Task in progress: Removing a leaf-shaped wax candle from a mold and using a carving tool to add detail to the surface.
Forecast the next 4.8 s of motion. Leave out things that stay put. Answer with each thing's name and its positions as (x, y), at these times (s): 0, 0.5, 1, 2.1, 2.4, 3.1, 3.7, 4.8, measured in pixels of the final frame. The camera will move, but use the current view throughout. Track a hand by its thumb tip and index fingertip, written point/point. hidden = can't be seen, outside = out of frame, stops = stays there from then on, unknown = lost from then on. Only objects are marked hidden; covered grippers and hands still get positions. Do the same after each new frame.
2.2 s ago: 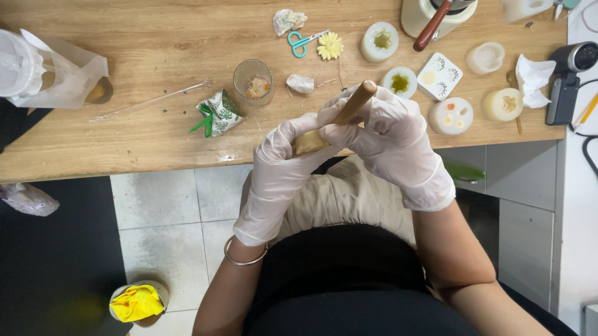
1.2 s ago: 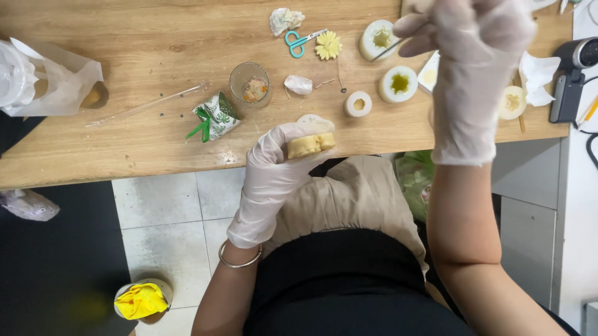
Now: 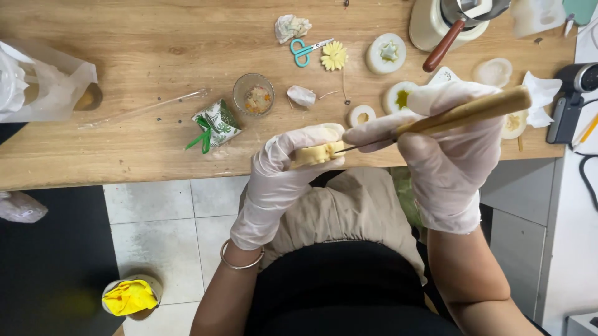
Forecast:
yellow leaf-shaped wax candle: (318, 154) (323, 161) (323, 162) (346, 172) (348, 176) (353, 166) (350, 160) (349, 157)
wooden-handled awl: (444, 119) (435, 129) (423, 130) (374, 93) (382, 102) (384, 118) (387, 113) (385, 118)
left hand: (340, 166)/(326, 138) (347, 169)/(332, 144) (347, 171)/(332, 145) (328, 136)/(370, 139) (333, 141)/(383, 155) (345, 155)/(373, 145) (336, 148)/(357, 139) (338, 144)/(358, 137)
right hand: (419, 136)/(436, 96) (400, 158)/(434, 104) (391, 159)/(421, 113) (361, 115)/(363, 89) (366, 121)/(370, 95) (357, 143)/(374, 111) (359, 136)/(371, 108) (359, 141)/(370, 113)

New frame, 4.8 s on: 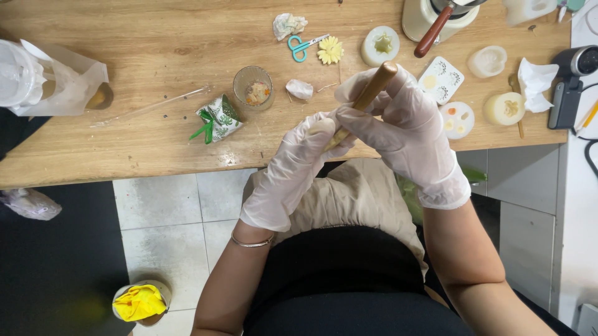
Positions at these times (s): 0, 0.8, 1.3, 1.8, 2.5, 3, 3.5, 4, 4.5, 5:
yellow leaf-shaped wax candle: (338, 138) (308, 129) (296, 134) (302, 138) (304, 130) (317, 141) (326, 167) stops
wooden-handled awl: (368, 94) (374, 70) (346, 70) (324, 69) stops
short white candle wick: (326, 87) (326, 87) (326, 87) (326, 87) (330, 67) (355, 108) (339, 136) (335, 134) (339, 132) (341, 128)
left hand: (327, 124)/(347, 120) (296, 108)/(324, 108) (278, 108)/(310, 114) (290, 112)/(321, 123) (288, 105)/(326, 115) (302, 119)/(337, 118) (326, 145)/(336, 148) (322, 142)/(330, 148) stops
right hand: (345, 119)/(354, 91) (362, 79)/(367, 63) (330, 67)/(328, 68) (352, 78)/(353, 76) (337, 74)/(342, 75) (360, 121)/(365, 92) (346, 135)/(341, 120) (347, 137)/(345, 116) (355, 128)/(363, 126) (373, 99)/(365, 109)

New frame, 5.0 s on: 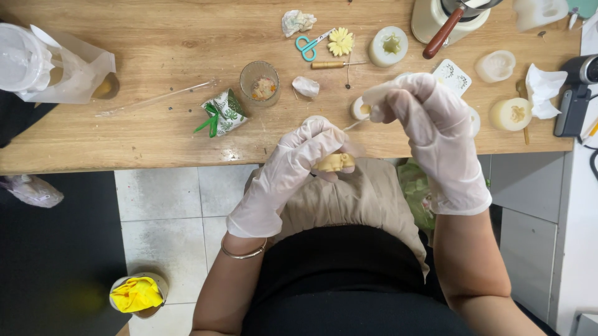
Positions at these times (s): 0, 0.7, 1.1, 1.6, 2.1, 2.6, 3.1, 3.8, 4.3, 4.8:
yellow leaf-shaped wax candle: (334, 162) (334, 168) (331, 166) (333, 169) (332, 164) (329, 160) (325, 149) (328, 143) stops
short white candle wick: (353, 125) (350, 129) (351, 125) (349, 128) (347, 120) (374, 94) (356, 140) (340, 146) stops
left hand: (332, 135)/(342, 146) (337, 138)/(346, 150) (332, 137)/(343, 152) (336, 140)/(345, 149) (330, 134)/(340, 145) (319, 117)/(349, 137) (311, 106)/(338, 113) (320, 117)/(324, 109) (324, 116)/(325, 104) (326, 116)/(326, 103)
right hand: (389, 97)/(379, 106) (358, 112)/(361, 110) (383, 89)/(376, 111) (348, 121)/(362, 118) (408, 62)/(384, 88) (386, 92)/(386, 93) (366, 144)/(372, 138) (359, 142)/(356, 143) (357, 136)/(364, 151) (355, 143)/(363, 155)

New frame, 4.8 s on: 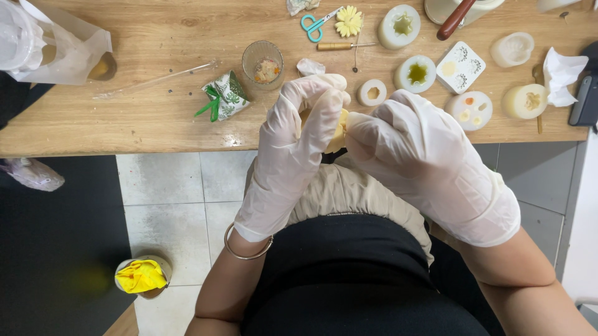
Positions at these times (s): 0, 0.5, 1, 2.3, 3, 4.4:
yellow leaf-shaped wax candle: (337, 131) (328, 127) (345, 148) (342, 155) (350, 132) (343, 135)
short white candle wick: (346, 130) (355, 124) (367, 121) (325, 121) (378, 122) (354, 132)
left hand: (334, 101)/(334, 86) (315, 89)/(329, 88) (358, 127)/(364, 113) (349, 117)/(352, 120) (327, 84)/(342, 63) (328, 82)/(343, 71)
right hand: (364, 130)/(373, 143) (369, 137)/(382, 132) (376, 132)/(384, 118) (365, 137)/(359, 129) (386, 118)/(394, 115) (357, 134)/(365, 125)

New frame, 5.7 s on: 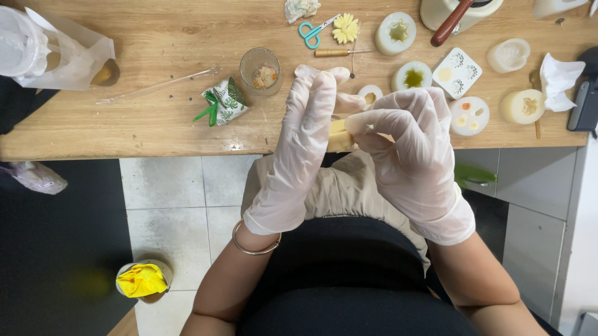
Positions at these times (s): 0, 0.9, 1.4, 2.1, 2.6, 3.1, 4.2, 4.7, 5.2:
left hand: (320, 77)/(344, 74) (326, 83)/(345, 74) (321, 79)/(341, 71) (327, 86)/(336, 77) (327, 84)/(339, 75) (325, 84)/(333, 74) (327, 88)/(334, 80) (336, 97)/(335, 81) (326, 87)/(335, 78)
right hand: (355, 128)/(357, 120) (358, 133)/(368, 129) (371, 138)/(381, 99) (366, 126)/(363, 132) (361, 129)/(362, 131) (355, 136)/(367, 131) (365, 133)/(364, 136) (358, 135)/(362, 139) (354, 149)/(367, 125)

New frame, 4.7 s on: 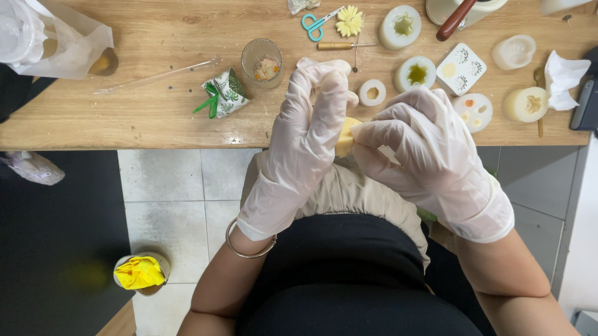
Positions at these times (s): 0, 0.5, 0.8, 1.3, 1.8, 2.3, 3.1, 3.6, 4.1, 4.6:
yellow leaf-shaped wax candle: (346, 136) (345, 133) (343, 134) (344, 135) (340, 123) (373, 116) (364, 127) (351, 124) (346, 141) (354, 146)
short white candle wick: hidden (365, 138) (356, 137) (350, 120) (346, 107) (379, 78) (370, 99) (361, 94) (360, 112) (369, 117)
left hand: (341, 94)/(340, 78) (331, 83)/(340, 74) (330, 80)/(343, 75) (332, 80)/(349, 73) (315, 77)/(357, 83) (353, 107)/(372, 88) (352, 108)/(366, 102) (327, 94)/(360, 95) (325, 105)/(362, 115) (336, 109)/(372, 111)
right hand: (362, 133)/(367, 137) (359, 147)/(373, 122) (359, 142)/(372, 131) (362, 137)/(373, 134) (359, 141)/(360, 103) (396, 99)/(388, 95) (379, 89)/(377, 92) (379, 80)/(356, 84) (370, 100)/(351, 98) (373, 110)/(364, 107)

